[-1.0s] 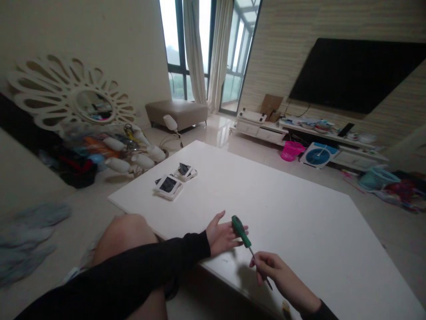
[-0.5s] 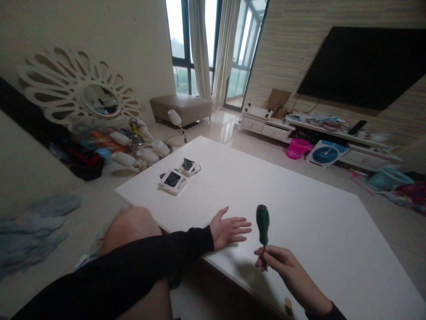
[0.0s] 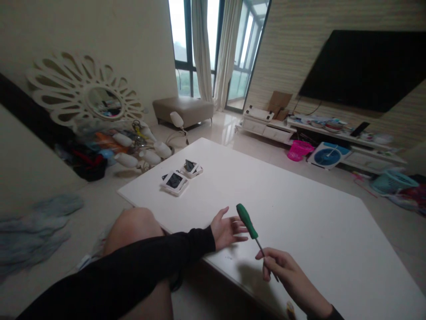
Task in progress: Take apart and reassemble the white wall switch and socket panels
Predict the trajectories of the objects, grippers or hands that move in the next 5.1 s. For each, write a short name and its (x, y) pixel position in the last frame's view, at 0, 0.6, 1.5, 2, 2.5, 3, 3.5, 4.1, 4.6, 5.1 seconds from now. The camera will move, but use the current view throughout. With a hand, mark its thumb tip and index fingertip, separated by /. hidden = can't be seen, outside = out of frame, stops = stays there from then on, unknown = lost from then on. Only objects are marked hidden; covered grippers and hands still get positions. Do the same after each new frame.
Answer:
green-handled screwdriver: (253, 233) (245, 237) (251, 231) (245, 241) (244, 236) (248, 235) (242, 238) (240, 244) (243, 234) (268, 237)
left hand: (229, 206)/(245, 219) (227, 206)/(245, 220) (227, 204)/(241, 213) (228, 205)/(242, 215) (227, 204)/(243, 216) (227, 205)/(243, 216) (224, 202)/(241, 210) (225, 203)/(243, 214) (223, 200)/(242, 210) (225, 201)/(242, 210)
right hand: (261, 253)/(255, 260) (252, 262)/(251, 270) (262, 256)/(254, 259) (253, 262)/(253, 272) (258, 258)/(251, 264) (260, 262)/(251, 265) (255, 266)/(248, 269) (244, 272)/(250, 287) (251, 259)/(248, 269) (262, 253)/(257, 262)

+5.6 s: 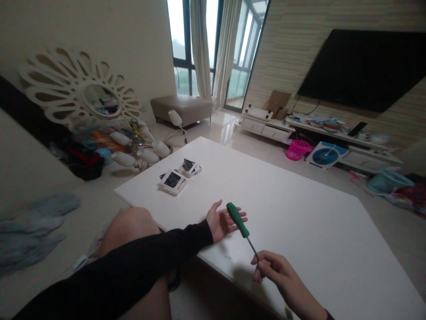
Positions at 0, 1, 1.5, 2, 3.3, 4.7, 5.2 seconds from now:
green-handled screwdriver: (244, 232) (243, 234) (262, 233) (255, 229) (256, 228) (256, 254) (257, 253)
white square switch frame: (188, 166) (188, 166) (188, 166) (188, 166) (188, 166) (188, 166) (203, 176)
dark grey socket module: (188, 164) (188, 164) (188, 164) (188, 164) (188, 164) (188, 164) (202, 174)
white switch back box: (191, 172) (191, 172) (191, 172) (191, 172) (191, 172) (191, 172) (204, 180)
left hand: (223, 200)/(240, 209) (222, 199)/(239, 207) (223, 199)/(239, 208) (223, 199)/(239, 207) (224, 198)/(239, 206) (210, 184)/(206, 176) (218, 193)/(216, 189)
right hand: (256, 259)/(251, 267) (254, 256)/(250, 270) (259, 254)/(258, 262) (264, 249)/(256, 257) (259, 255)/(255, 262) (251, 262)/(250, 270) (255, 259)/(252, 266)

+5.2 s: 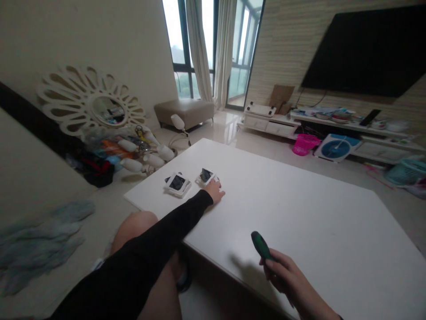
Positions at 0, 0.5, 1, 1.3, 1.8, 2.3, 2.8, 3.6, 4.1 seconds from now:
green-handled screwdriver: (265, 253) (288, 235) (290, 238) (289, 236) (284, 237) (286, 238) stops
white square switch frame: (206, 177) (239, 208) (256, 235) (255, 235) (254, 234) (256, 232) (254, 208) (244, 220) (248, 225)
dark grey socket module: (206, 175) (240, 205) (257, 233) stops
white switch back box: (208, 181) (243, 217) (267, 249) (262, 248) stops
left hand: (223, 193)/(220, 189) (244, 250)/(244, 238) (248, 272)/(253, 266) (238, 223)/(238, 220) (245, 232)/(244, 226) (249, 230)/(243, 222) (244, 210)/(236, 203) (227, 223)/(225, 226) (248, 234)/(245, 230)
right hand: (263, 260)/(261, 267) (281, 236)/(282, 240) (278, 235)/(280, 241) (275, 232)/(272, 234) (271, 235)/(268, 235) (272, 235)/(269, 235) (275, 235)/(270, 234) (275, 235)/(275, 237) (273, 238)/(273, 241)

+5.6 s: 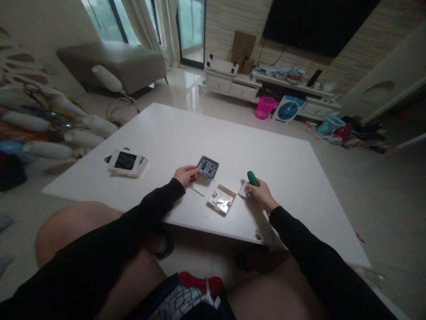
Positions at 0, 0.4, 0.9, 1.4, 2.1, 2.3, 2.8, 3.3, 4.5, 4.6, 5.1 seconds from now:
green-handled screwdriver: (255, 182) (254, 181) (262, 183) (251, 183) (266, 177) (263, 178) (262, 175) (250, 184) (243, 191) stops
dark grey socket module: (208, 167) (209, 168) (210, 169) (228, 190) (249, 177) (245, 178) stops
white switch back box: (222, 200) (222, 200) (222, 200) (222, 200) (223, 200) (223, 199) (222, 190) (221, 186) (218, 182) stops
small white switch cover plate: (244, 189) (244, 191) (252, 197) stops
left hand: (204, 168)/(198, 169) (204, 168)/(200, 169) (206, 169)/(201, 170) (221, 191)/(216, 189) (215, 211)/(224, 189) (215, 208)/(223, 188) (212, 199)/(220, 177) (209, 195)/(218, 174) (214, 193)/(219, 169) stops
right hand: (246, 186)/(248, 185) (246, 187)/(248, 187) (258, 189)/(259, 189) (238, 188)/(237, 188) (253, 176)/(258, 178) (251, 179)/(254, 180) (255, 177)/(254, 178) (248, 186)/(244, 184) (245, 194)/(240, 193) stops

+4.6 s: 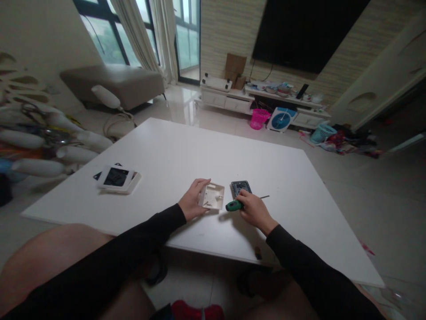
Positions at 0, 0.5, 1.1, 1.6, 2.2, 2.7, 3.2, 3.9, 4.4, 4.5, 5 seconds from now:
green-handled screwdriver: (240, 204) (240, 205) (241, 204) (246, 199) (245, 200) (245, 201) (254, 193) (258, 192) (261, 188) (260, 187) (248, 209)
white square switch frame: (195, 200) (195, 200) (195, 200) (195, 200) (200, 198) (198, 198) (192, 193) stops
dark grey socket module: (241, 189) (241, 189) (241, 190) (240, 188) (240, 189) (240, 189) (241, 191) (240, 191) (242, 187) (240, 190) (222, 216)
white switch back box: (213, 196) (212, 198) (213, 199) (219, 212) (218, 211) (218, 211) (218, 211) (218, 211) (218, 207) (218, 207) (218, 199)
left hand: (209, 207)/(213, 181) (208, 207)/(212, 181) (213, 214)/(208, 188) (215, 225)/(216, 197) (192, 216)/(199, 206) (184, 212)/(193, 201) (181, 207)/(188, 196) (203, 218)/(210, 210) (205, 217)/(209, 212) (209, 216)/(213, 203) (222, 221)/(224, 209)
right hand: (243, 207)/(238, 207) (243, 208)/(237, 207) (244, 206)/(239, 207) (248, 201)/(243, 202) (247, 202)/(244, 204) (247, 204)/(243, 204) (257, 197)/(252, 191) (249, 193)/(251, 198) (250, 189)/(251, 190) (250, 189)/(250, 188) (231, 206)/(232, 206)

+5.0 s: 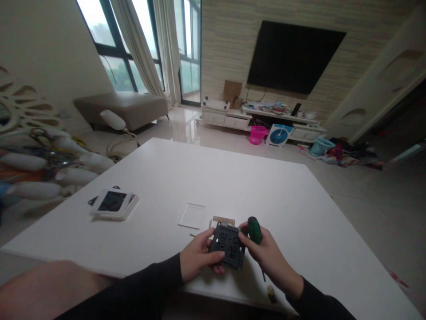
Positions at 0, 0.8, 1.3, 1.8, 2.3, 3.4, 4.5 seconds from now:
green-handled screwdriver: (256, 236) (253, 249) (247, 245) (250, 247) (256, 245) (252, 247) (252, 247)
dark grey socket module: (228, 245) (228, 248) (222, 256) (222, 253) (227, 255) (227, 250) (222, 241)
left hand: (228, 254)/(229, 236) (227, 251)/(230, 245) (222, 246)/(224, 251) unknown
right hand: (237, 233)/(238, 232) (233, 256)/(234, 240) (227, 248)/(231, 246) (231, 247)/(234, 243) (237, 246)/(239, 242) (233, 250)/(237, 240) (232, 246)/(240, 247)

